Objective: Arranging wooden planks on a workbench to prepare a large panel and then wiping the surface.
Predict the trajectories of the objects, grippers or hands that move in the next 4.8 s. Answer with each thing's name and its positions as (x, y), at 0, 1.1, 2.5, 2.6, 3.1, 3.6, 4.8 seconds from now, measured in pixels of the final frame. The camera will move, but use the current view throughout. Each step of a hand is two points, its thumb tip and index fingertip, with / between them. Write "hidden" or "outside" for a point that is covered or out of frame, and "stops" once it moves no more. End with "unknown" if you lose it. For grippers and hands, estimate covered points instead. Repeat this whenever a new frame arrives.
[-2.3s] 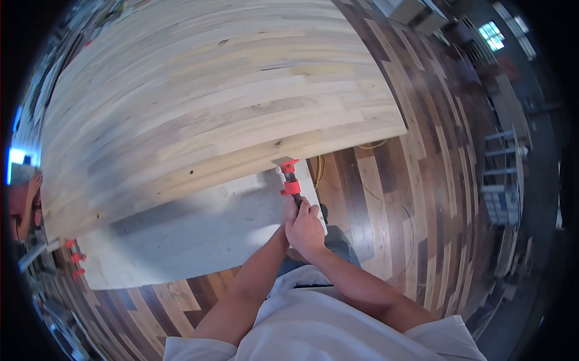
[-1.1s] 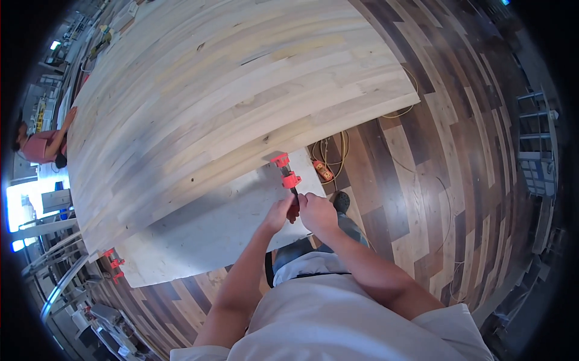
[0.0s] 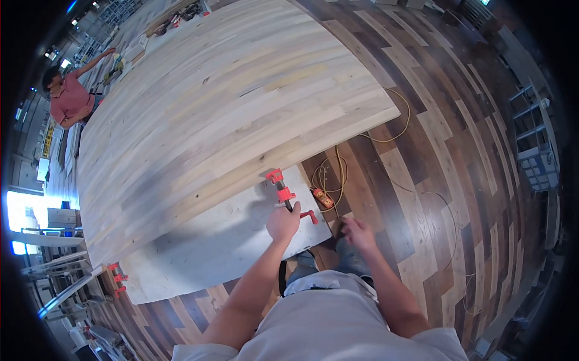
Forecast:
left hand: (298, 204)/(290, 217) (352, 128)/(353, 132) (345, 78)/(343, 80) (347, 81)/(345, 83) (356, 86)/(355, 91) (299, 14)/(301, 20) (298, 13)/(298, 18)
right hand: (350, 219)/(345, 223) (444, 142)/(441, 143) (308, 9)/(308, 13) (294, 3)/(293, 8) outside/(276, 2) (270, 4)/(269, 7) (269, 2)/(267, 7)

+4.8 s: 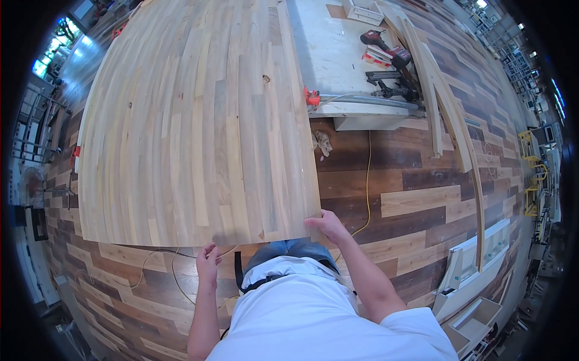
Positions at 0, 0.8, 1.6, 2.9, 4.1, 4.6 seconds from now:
long thin wooden strip: (466, 135) (466, 135) (466, 135) (474, 151) (477, 152) (464, 127)
left hand: (215, 249)/(214, 245) (215, 246)/(215, 243) (214, 242)/(214, 242) (329, 234)/(317, 227) (371, 209)/(366, 200) (331, 250)/(323, 247)
right hand: (306, 223)/(306, 217) (306, 223)/(309, 215) (307, 221)/(305, 215) (469, 200)/(469, 200) (466, 194)/(470, 192) (463, 194)/(468, 189)

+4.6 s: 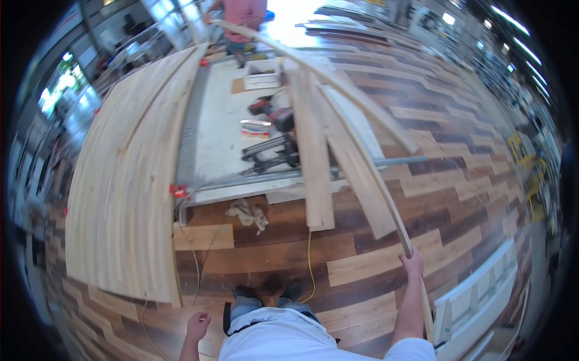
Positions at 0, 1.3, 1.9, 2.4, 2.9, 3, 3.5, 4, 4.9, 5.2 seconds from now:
long thin wooden strip: (375, 176) (361, 166) stops
left hand: (209, 319)/(206, 315) (209, 351)/(209, 349) outside (149, 341)/(149, 338) (115, 330)/(115, 329) (102, 316)/(100, 314) (91, 264)/(88, 253) (97, 263)/(94, 254) (155, 287)/(154, 275) (173, 305)/(167, 296)
right hand: (401, 257)/(411, 249) (401, 256)/(402, 256) (199, 308)/(199, 296) (133, 301)/(133, 294) (105, 254)/(105, 242) (106, 249)/(107, 237) (111, 269)/(116, 262) (189, 350)/(202, 352) (260, 257)/(276, 245) (259, 238)/(265, 230)

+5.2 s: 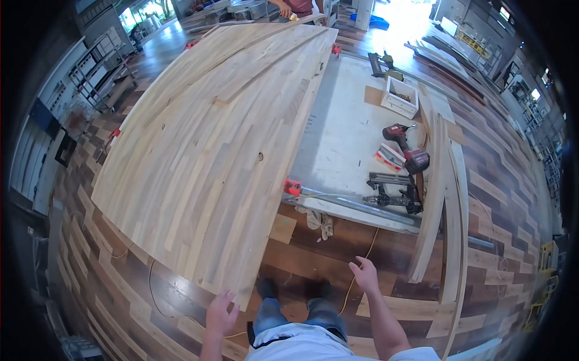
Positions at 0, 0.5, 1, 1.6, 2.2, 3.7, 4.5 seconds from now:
wide wooden plank: (435, 199) (435, 199) (440, 193) (454, 205) (459, 186) (453, 175) (453, 175)
crumpled beige rag: hidden hidden hidden (439, 188) (446, 192) (271, 224) (320, 116)
left hand: (240, 306)/(235, 294) (261, 325)/(258, 315) (298, 302)/(297, 292) (425, 215)/(427, 207) (440, 188)/(437, 187) (245, 308)/(246, 304) (250, 336)/(249, 330)
right hand: (354, 266)/(360, 259) (393, 255)/(413, 243) (419, 263)/(437, 247) (460, 268)/(464, 256) (466, 243)/(480, 234) (279, 241)/(282, 240) (326, 125)/(325, 125)

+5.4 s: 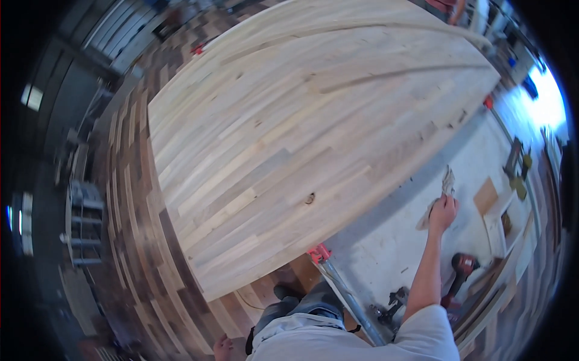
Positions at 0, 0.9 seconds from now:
crumpled beige rag: (443, 191) (267, 81)
left hand: (229, 339)/(227, 334) (271, 208)/(254, 187)
right hand: (445, 197)/(445, 197) (264, 85)/(271, 86)

